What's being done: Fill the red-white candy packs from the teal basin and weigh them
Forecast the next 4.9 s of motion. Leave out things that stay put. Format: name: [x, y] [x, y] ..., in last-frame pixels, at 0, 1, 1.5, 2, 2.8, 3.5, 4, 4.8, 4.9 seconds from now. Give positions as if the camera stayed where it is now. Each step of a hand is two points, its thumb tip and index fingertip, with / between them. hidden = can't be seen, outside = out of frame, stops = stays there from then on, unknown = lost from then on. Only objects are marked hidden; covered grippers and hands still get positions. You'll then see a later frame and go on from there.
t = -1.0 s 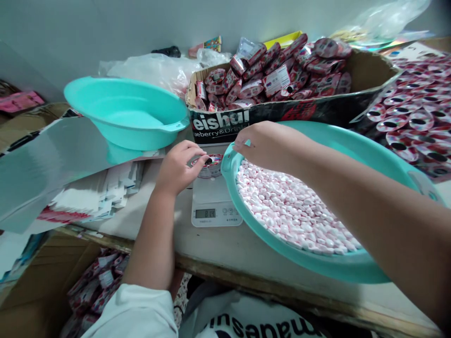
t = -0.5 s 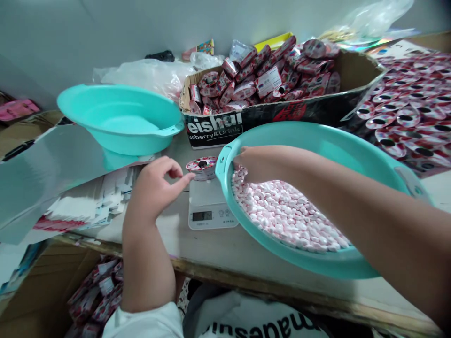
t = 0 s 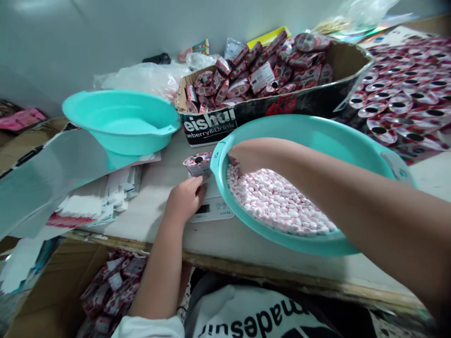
handful of pink-white candies: hidden hidden hidden hidden [239, 157] [210, 148] [209, 142] [212, 147] [212, 147]
left hand: [203, 185]/[205, 184] [193, 182]/[195, 181] [178, 142]/[177, 144] [198, 154]/[198, 159] [187, 149]/[187, 154] [206, 159]/[202, 150] [211, 160]/[205, 150] [208, 156]/[203, 153] [208, 156]/[203, 153]
right hand: [244, 173]/[241, 169] [244, 169]/[237, 166] [249, 165]/[239, 165] [247, 163]/[241, 167] [244, 162]/[241, 166] [209, 152]/[205, 156] [204, 148]/[202, 150] [210, 152]/[202, 155] [211, 153]/[202, 155]

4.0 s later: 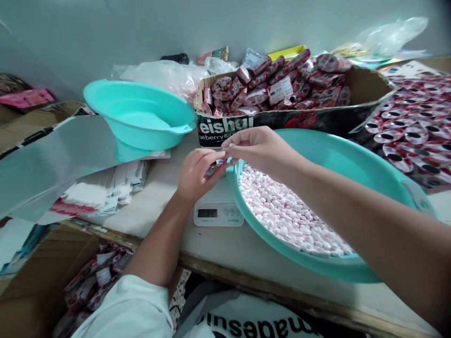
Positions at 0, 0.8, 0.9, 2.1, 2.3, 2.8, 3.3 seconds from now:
left hand: [229, 165]/[225, 155] [226, 160]/[221, 157] [225, 160]/[221, 157] [223, 158]/[222, 156] [221, 157]/[220, 155] [198, 144]/[198, 145] [208, 150]/[208, 154]
right hand: [223, 152]/[222, 154] [229, 157]/[218, 159] [229, 158]/[218, 159] [223, 155]/[220, 163] [222, 156]/[220, 164] [227, 151]/[226, 156] unknown

